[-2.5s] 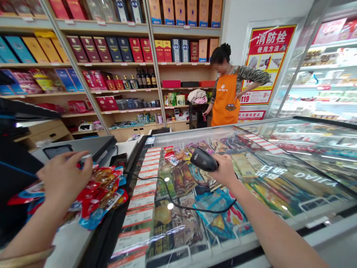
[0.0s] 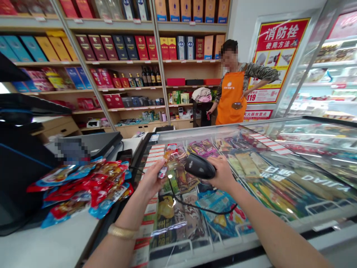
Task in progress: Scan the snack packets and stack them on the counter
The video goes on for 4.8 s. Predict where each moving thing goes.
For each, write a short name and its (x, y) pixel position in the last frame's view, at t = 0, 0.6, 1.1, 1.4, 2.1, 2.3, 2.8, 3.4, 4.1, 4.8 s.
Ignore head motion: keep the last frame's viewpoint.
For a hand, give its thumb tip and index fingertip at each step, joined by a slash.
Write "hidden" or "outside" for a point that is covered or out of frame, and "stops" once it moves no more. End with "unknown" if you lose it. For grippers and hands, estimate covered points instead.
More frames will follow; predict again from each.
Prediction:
black handheld barcode scanner: (200, 167) (202, 167) (204, 163) (204, 162) (199, 165) (196, 169) (193, 172) (197, 172) (200, 172) (200, 171)
clear and blue packet of orange snack: (165, 164) (54, 168) (52, 176) stops
red snack packet: (173, 151) (173, 151) (173, 151) (173, 148) (165, 154) (160, 162) (161, 164) (88, 156) (84, 165) (85, 166)
left hand: (166, 159)/(164, 163) (61, 165)/(41, 180) (151, 149)/(149, 144) (176, 150)/(171, 150) (164, 155)/(160, 152) (158, 161)/(153, 159) (159, 164)/(155, 163) (82, 167)/(90, 159) (119, 184)/(120, 174) (83, 169)/(75, 166)
right hand: (199, 175)/(201, 167) (202, 173)/(202, 167) (204, 168)/(205, 163) (205, 167)/(206, 163) (202, 172)/(203, 164) (200, 175)/(199, 168) (200, 179)/(198, 172) (202, 177)/(199, 171) (203, 176)/(201, 170) (203, 174)/(201, 170)

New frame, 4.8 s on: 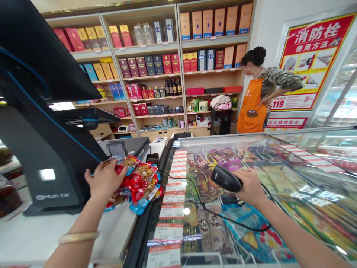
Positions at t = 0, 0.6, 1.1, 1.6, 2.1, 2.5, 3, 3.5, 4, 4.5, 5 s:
black handheld barcode scanner: (226, 179) (227, 177) (223, 179) (218, 185) (241, 163) (243, 162) (235, 167) (225, 164) (214, 182) (215, 180) (246, 162)
red snack packet: (126, 164) (134, 156) (182, 168) (188, 170) (213, 178) (226, 182) stops
red snack packet: hidden hidden hidden hidden hidden (139, 175) (142, 170) (158, 170) (176, 169) (176, 170) (221, 174)
left hand: (125, 166)/(119, 163) (134, 159)/(132, 155) (173, 168)/(178, 165) (176, 168)/(179, 168) (216, 180)/(216, 176) (211, 178)/(213, 169) (146, 172)/(145, 173) unknown
right hand: (230, 183)/(228, 178) (229, 181)/(229, 177) (229, 182)/(227, 175) (228, 184)/(224, 180) (245, 170)/(244, 164) (246, 169)/(246, 163) (239, 172)/(238, 166) (227, 173)/(228, 167) (219, 188)/(217, 180) (220, 186)/(219, 178) (246, 170)/(248, 166)

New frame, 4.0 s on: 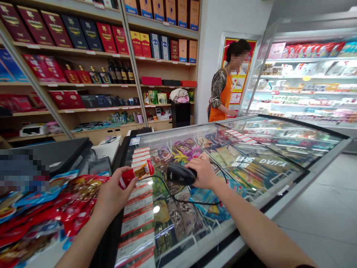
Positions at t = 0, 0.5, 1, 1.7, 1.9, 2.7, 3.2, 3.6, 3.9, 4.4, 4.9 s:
black handheld barcode scanner: (181, 174) (183, 172) (206, 149) (195, 160) (193, 163) (186, 174) (185, 175) (208, 149) (215, 146) (208, 151) (199, 158)
red snack packet: (137, 173) (137, 173) (187, 165) (194, 167) stops
red snack packet: hidden hidden (84, 196) (86, 196) (87, 196) (138, 178) (142, 179) (177, 170) (186, 169) (186, 178) (186, 178)
blue snack packet: hidden hidden (71, 181) (71, 181) (71, 181) (71, 181) (71, 181) (71, 181) (71, 181) (85, 175) (92, 165)
left hand: (137, 179)/(131, 171) (135, 178)/(133, 171) (187, 175)/(191, 165) (82, 201)/(75, 194) (83, 205)/(81, 197) (130, 180)/(130, 181) (134, 180)/(134, 184) (170, 173)/(174, 172) (182, 180)/(187, 170) (94, 173)/(90, 166) (79, 174)/(84, 177)
right hand: (186, 179)/(184, 171) (188, 176)/(186, 169) (207, 156)/(207, 152) (197, 165)/(197, 160) (194, 168)/(194, 163) (191, 177)/(187, 171) (191, 178)/(187, 172) (210, 156)/(210, 150) (217, 153)/(217, 150) (210, 158)/(210, 152) (200, 164)/(200, 159)

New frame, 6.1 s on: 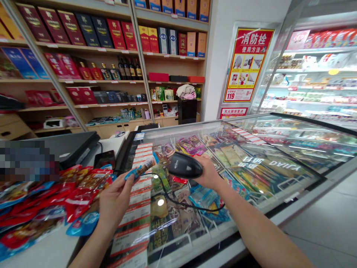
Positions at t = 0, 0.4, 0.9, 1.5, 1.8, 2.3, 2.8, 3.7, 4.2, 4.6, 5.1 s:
black handheld barcode scanner: (185, 166) (226, 142) (221, 144) (210, 148) (207, 148) (183, 176) (179, 181) (225, 142) (212, 145) (207, 149) (193, 164)
blue snack packet: (142, 167) (172, 161) (181, 164) stops
red snack packet: hidden hidden (87, 188) (88, 187) (90, 179) (126, 178) (131, 180) (190, 171) (189, 180) stops
red snack packet: hidden hidden hidden hidden hidden hidden hidden (79, 205) (85, 199) (64, 190) (133, 172)
left hand: (134, 176)/(138, 174) (170, 168)/(175, 163) (165, 171)/(168, 160) (98, 187)/(78, 192) (92, 183)/(79, 188) (124, 181)/(114, 181) (128, 182)/(119, 182) (188, 178)/(186, 164) (103, 195)/(96, 192) (66, 190)/(74, 193) (143, 176)/(138, 173)
right hand: (185, 175)/(185, 167) (223, 148)/(228, 147) (219, 150)/(224, 150) (213, 156)/(213, 151) (209, 157)/(209, 152) (190, 179)/(185, 173) (187, 182)/(182, 177) (224, 149)/(228, 148) (213, 154)/(215, 149) (208, 156)/(210, 154) (192, 172)/(193, 167)

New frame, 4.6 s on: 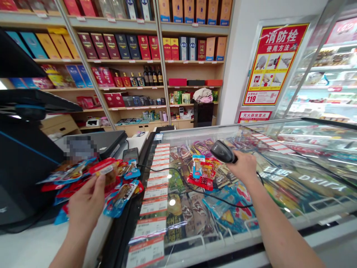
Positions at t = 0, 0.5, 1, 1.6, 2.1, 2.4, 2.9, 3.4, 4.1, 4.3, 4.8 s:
black handheld barcode scanner: (224, 153) (209, 166) (200, 175) (237, 147) (231, 149) (226, 152) (222, 153) (200, 171) (226, 149) (234, 148) (227, 150)
red snack packet: (106, 174) (157, 166) (163, 167) (188, 161) (188, 164) stops
blue snack packet: (121, 198) (121, 198) (121, 198) (121, 198) (121, 198) (127, 194) (139, 167) (175, 167) (188, 165) (197, 166) (192, 165)
left hand: (107, 175)/(110, 178) (163, 171)/(158, 168) (166, 175)/(162, 173) (189, 168)/(192, 167) (142, 186)/(140, 174) (125, 199)/(123, 189) (129, 168)/(137, 164) (164, 168)/(171, 166) (186, 167)/(185, 160) (195, 168)/(194, 160) (148, 185)/(146, 173)
right hand: (225, 160)/(227, 158) (208, 174)/(209, 169) (203, 183)/(200, 176) (235, 155)/(239, 154) (230, 158)/(233, 154) (228, 159)/(229, 156) (223, 161)/(223, 156) (203, 179)/(203, 173) (225, 158)/(226, 154) (232, 155)/(235, 152) (228, 158)/(230, 154)

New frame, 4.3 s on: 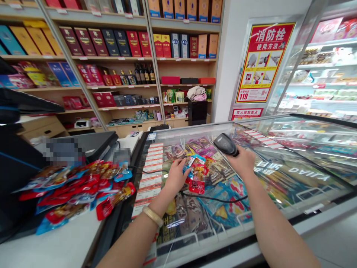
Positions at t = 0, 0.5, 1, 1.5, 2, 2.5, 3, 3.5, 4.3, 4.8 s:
black handheld barcode scanner: (226, 145) (219, 147) (213, 152) (209, 154) (194, 173) (194, 174) (222, 147) (215, 152) (209, 155) (209, 154)
red snack packet: (116, 200) (116, 200) (117, 191) (142, 164) (155, 169) (156, 170) (176, 167) (173, 169) stops
left hand: (188, 167)/(187, 159) (140, 188)/(137, 175) (117, 200)/(119, 195) (147, 166)/(146, 162) (154, 173)/(149, 168) (156, 174)/(151, 168) (173, 179)/(177, 166) (105, 168)/(100, 162) unknown
right hand: (224, 152)/(227, 149) (220, 155)/(222, 151) (214, 160)/(215, 155) (209, 162)/(210, 157) (200, 176)/(196, 170) (199, 177)/(196, 171) (222, 155)/(223, 150) (216, 159)/(218, 155) (211, 162)/(212, 158) (209, 161)/(210, 156)

